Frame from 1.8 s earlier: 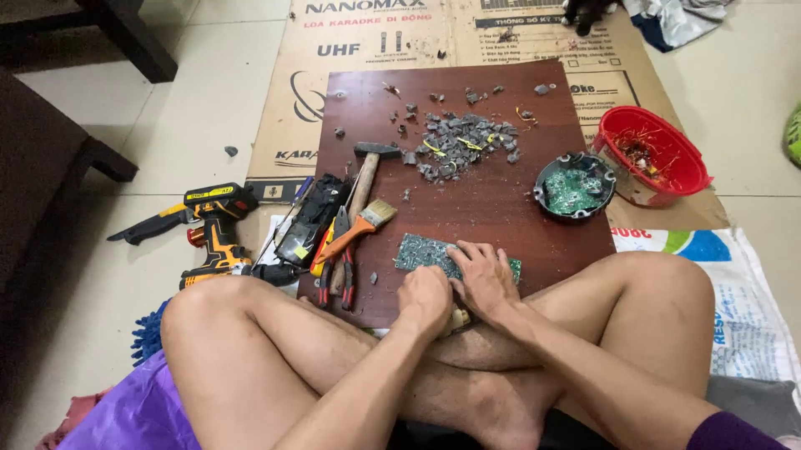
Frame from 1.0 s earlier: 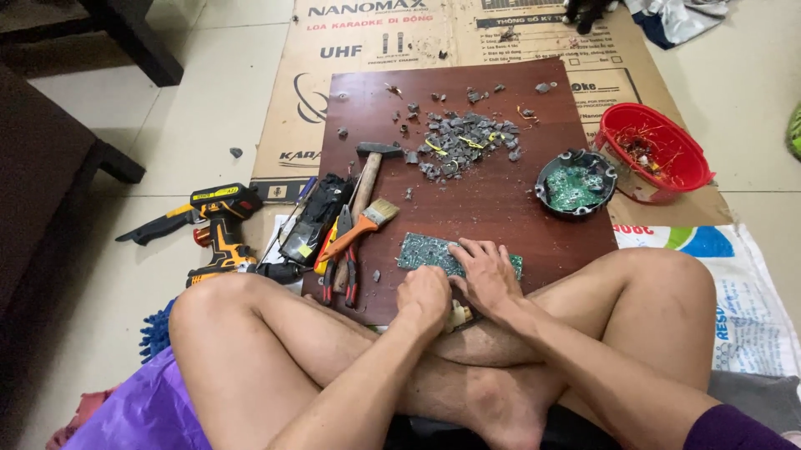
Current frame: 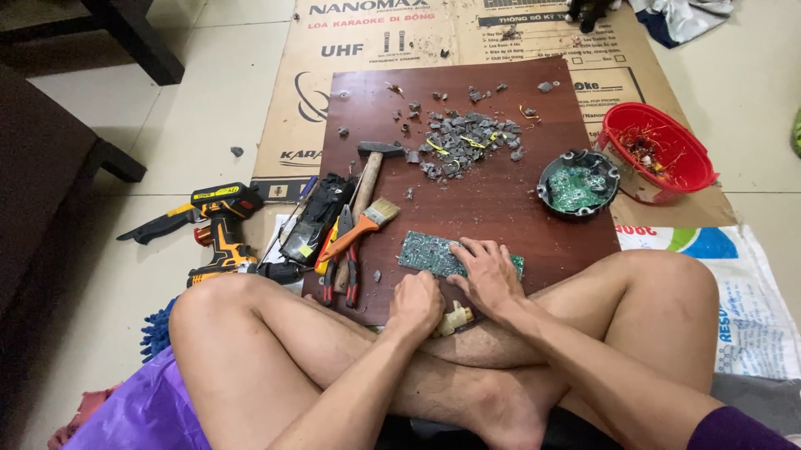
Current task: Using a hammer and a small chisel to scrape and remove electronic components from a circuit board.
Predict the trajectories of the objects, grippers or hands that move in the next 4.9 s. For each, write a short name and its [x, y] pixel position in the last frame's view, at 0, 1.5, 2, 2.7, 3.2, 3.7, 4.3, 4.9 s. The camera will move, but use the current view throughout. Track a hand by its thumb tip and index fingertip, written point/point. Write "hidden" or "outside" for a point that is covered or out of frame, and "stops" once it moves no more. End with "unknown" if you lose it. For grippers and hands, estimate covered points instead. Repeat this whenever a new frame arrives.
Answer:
wooden-handled scraping chisel: hidden hidden hidden hidden [408, 343] hidden hidden [423, 353]
left hand: [436, 286]/[430, 297] [441, 283]/[430, 290] [440, 284]/[431, 293] [451, 282]/[437, 285] [440, 268]/[443, 292] [442, 275]/[431, 283] stops

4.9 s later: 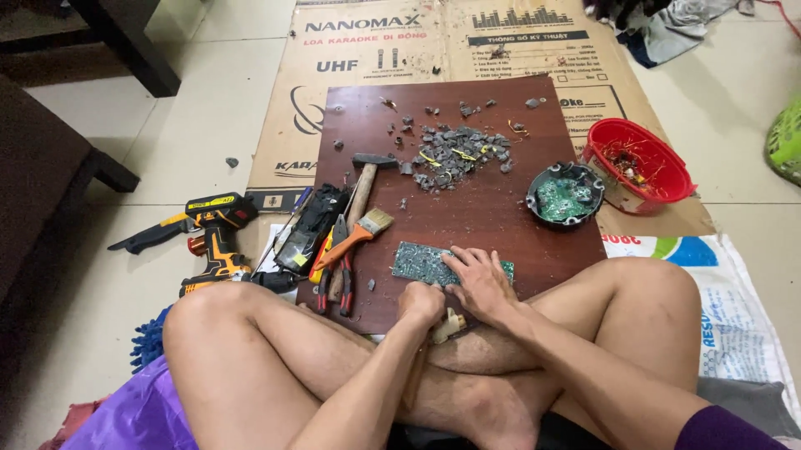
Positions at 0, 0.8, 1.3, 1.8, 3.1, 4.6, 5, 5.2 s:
wooden-handled scraping chisel: [417, 363] hidden hidden hidden hidden [362, 298] [337, 258] [332, 277]
left hand: [438, 288]/[433, 300] [432, 288]/[421, 298] [425, 293]/[422, 298] [428, 294]/[422, 294] [428, 290]/[420, 293] [411, 264]/[406, 275] [394, 261]/[393, 262] [388, 278]/[394, 272]
right hand: [449, 288]/[443, 255] [449, 288]/[444, 255] [448, 287]/[442, 254] [449, 287]/[443, 255] [449, 287]/[445, 255] [451, 291]/[443, 260] [459, 294]/[436, 263] [452, 292]/[444, 280]

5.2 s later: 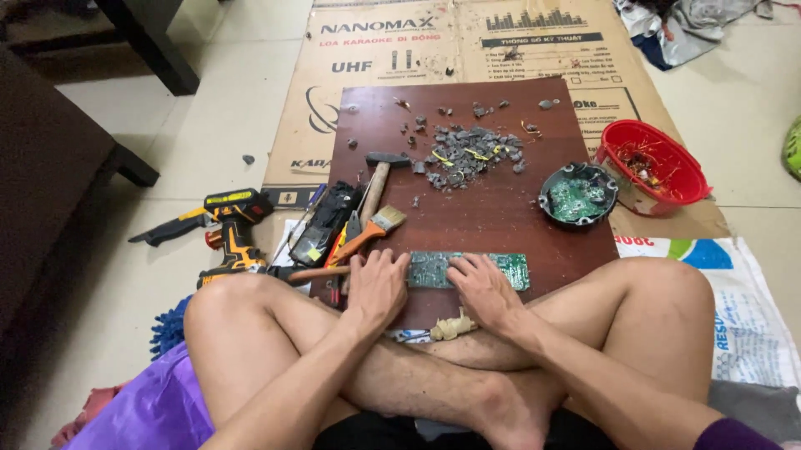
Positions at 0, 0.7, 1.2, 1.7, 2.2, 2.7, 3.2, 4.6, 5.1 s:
wooden-handled scraping chisel: [342, 271] [353, 280] [364, 284] [369, 293] [371, 297] [365, 276] [373, 260] [373, 265] [369, 287]
left hand: [396, 273]/[402, 267] [418, 280]/[412, 280] [431, 285]/[422, 285] [439, 281]/[418, 279] [433, 280]/[426, 292] [435, 279]/[415, 280] [427, 275]/[427, 275] [429, 275]/[429, 280] [439, 279]/[422, 279]
right hand: [460, 287]/[451, 275] [458, 297]/[457, 261] [457, 298]/[474, 256] stops

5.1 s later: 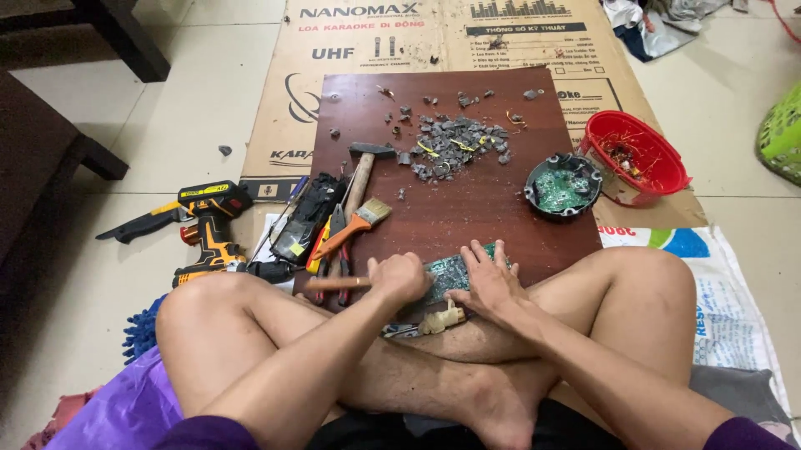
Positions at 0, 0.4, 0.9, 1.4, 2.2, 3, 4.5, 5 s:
wooden-handled scraping chisel: [358, 283] [363, 266] [366, 268] [349, 273] [353, 274] [359, 279] [362, 286] [390, 311]
left hand: [430, 275]/[412, 275] [419, 272]/[416, 281] [421, 279]/[422, 276] [405, 282]/[410, 279] [424, 284]/[415, 281] [413, 272]/[414, 280] [417, 272]/[415, 281] [435, 288]/[439, 300]
right hand: [449, 294]/[465, 250] [450, 295]/[466, 250] [451, 293]/[468, 250] [448, 292]/[446, 275] [446, 289]/[456, 253] [445, 287]/[455, 251] [449, 283]/[462, 254] [451, 288]/[468, 256]

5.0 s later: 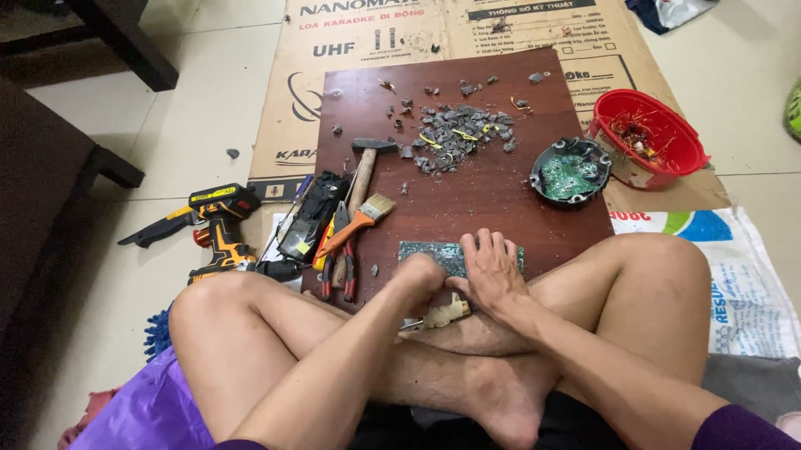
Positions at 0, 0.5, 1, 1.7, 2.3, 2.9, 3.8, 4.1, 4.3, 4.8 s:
wooden-handled scraping chisel: [391, 306] [420, 331] [380, 308] [374, 302] [369, 297] [375, 316] hidden hidden hidden hidden
left hand: [437, 283]/[441, 294] [422, 260]/[429, 265] [425, 275]/[427, 283] [421, 272]/[416, 273] [420, 268]/[417, 281] [426, 272]/[426, 280] [442, 279]/[428, 291] [444, 290]/[427, 299] [443, 286]/[430, 290] [443, 273]/[427, 281]

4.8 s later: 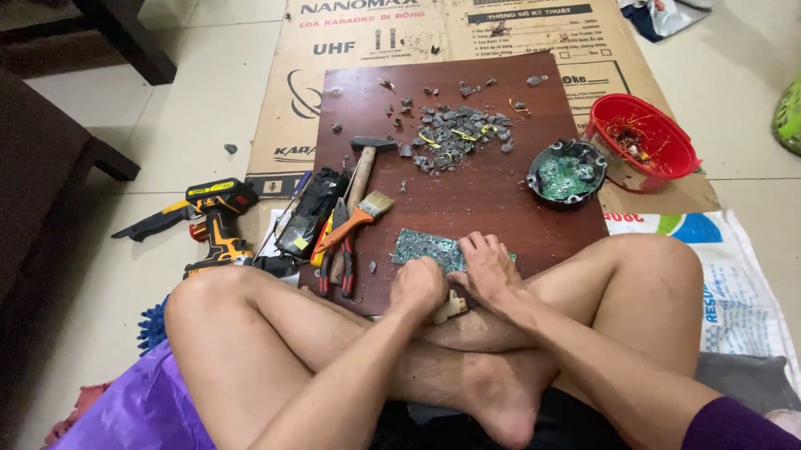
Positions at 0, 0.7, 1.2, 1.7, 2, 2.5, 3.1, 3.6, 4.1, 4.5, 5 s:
wooden-handled scraping chisel: hidden [384, 322] [375, 310] [376, 304] [376, 301] [385, 293] [371, 307] hidden hidden hidden hidden

